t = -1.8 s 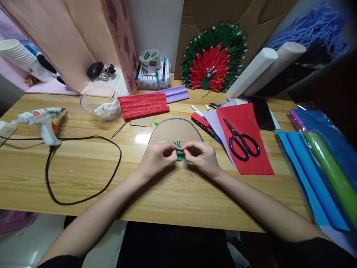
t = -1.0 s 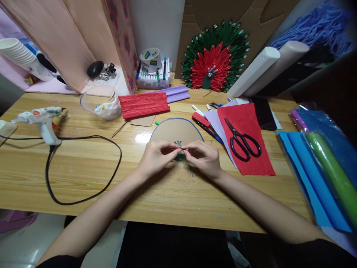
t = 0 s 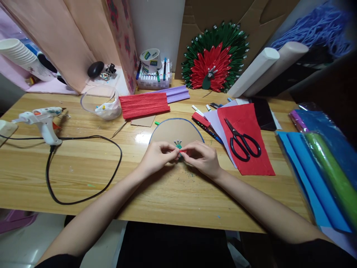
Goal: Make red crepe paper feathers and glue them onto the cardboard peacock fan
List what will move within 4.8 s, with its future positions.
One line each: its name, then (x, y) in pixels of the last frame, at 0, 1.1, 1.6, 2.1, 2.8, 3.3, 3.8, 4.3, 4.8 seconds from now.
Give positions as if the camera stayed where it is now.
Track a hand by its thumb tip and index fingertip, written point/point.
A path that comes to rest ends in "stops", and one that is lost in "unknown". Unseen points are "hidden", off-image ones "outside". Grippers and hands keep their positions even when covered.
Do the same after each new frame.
right hand: (183, 155)/(181, 152) (185, 152)/(185, 151) (185, 152)/(184, 147) (184, 150)/(185, 149) (184, 148)/(185, 151) (184, 148)/(185, 150) (183, 150)/(183, 143) (184, 149)/(184, 144) (184, 150)/(187, 143)

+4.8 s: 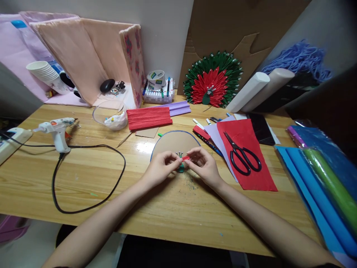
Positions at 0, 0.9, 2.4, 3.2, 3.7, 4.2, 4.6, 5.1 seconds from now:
small red crepe paper feather: (186, 159) (184, 159) (164, 140) (165, 141) (168, 145) stops
cardboard fan with green peacock and blue rim: (178, 150) (178, 150) (177, 152) (186, 133) (184, 134) (183, 135) stops
left hand: (184, 160)/(181, 164) (182, 159)/(182, 163) (161, 140)/(161, 139) (162, 141)/(163, 140) (166, 144)/(167, 144) stops
right hand: (186, 161)/(188, 155) (184, 163)/(182, 156) (192, 154)/(191, 145) (202, 143)/(199, 138) (202, 144)/(200, 139) stops

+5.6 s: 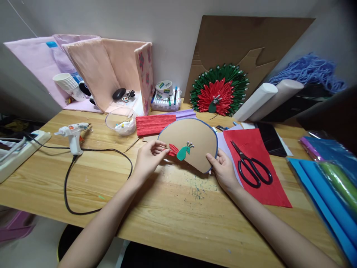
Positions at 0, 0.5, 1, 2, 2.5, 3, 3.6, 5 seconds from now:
left hand: (169, 150)/(166, 146) (165, 147)/(160, 141) (168, 148)/(161, 141) (171, 150)/(164, 145) (167, 148)/(160, 142) (166, 146)/(159, 140) (169, 149)/(161, 144) (174, 154)/(165, 144)

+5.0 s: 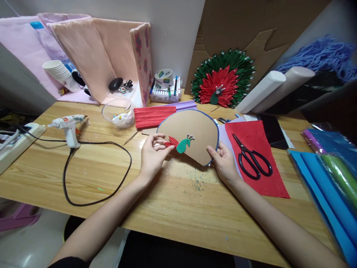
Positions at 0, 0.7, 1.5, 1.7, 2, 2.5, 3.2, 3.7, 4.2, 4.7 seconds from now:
left hand: (174, 147)/(164, 137) (172, 143)/(163, 137) (173, 148)/(169, 139) (172, 148)/(169, 140) (172, 146)/(171, 142) (172, 144)/(171, 143) (175, 148)/(171, 142) (175, 150)/(174, 148) (175, 149)/(174, 148) (176, 148)/(171, 144)

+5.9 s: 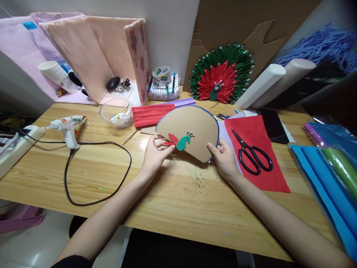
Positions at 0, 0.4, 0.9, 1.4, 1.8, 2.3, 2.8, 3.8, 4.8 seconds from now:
small red crepe paper feather: (168, 144) (168, 143) (168, 145) (168, 143) (167, 143) (165, 142) (166, 141) (164, 141) (162, 139)
left hand: (176, 146)/(164, 138) (176, 146)/(171, 142) (176, 147)/(175, 145) (176, 145)/(176, 144) (176, 144)/(175, 145) (174, 143)/(173, 144) (174, 142)/(173, 143) (171, 143)/(169, 141) (167, 140)/(167, 139)

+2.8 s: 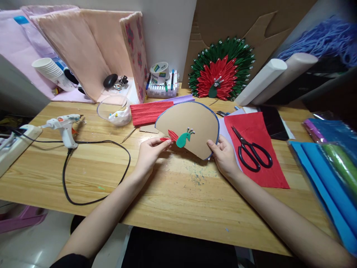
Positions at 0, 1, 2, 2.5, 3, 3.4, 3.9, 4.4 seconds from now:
left hand: (172, 140)/(172, 141) (170, 141)/(168, 139) (166, 138)/(166, 137) (167, 138)/(164, 137) (167, 138)/(165, 137) (167, 138)/(164, 137) (173, 143)/(172, 143) (174, 143)/(172, 143)

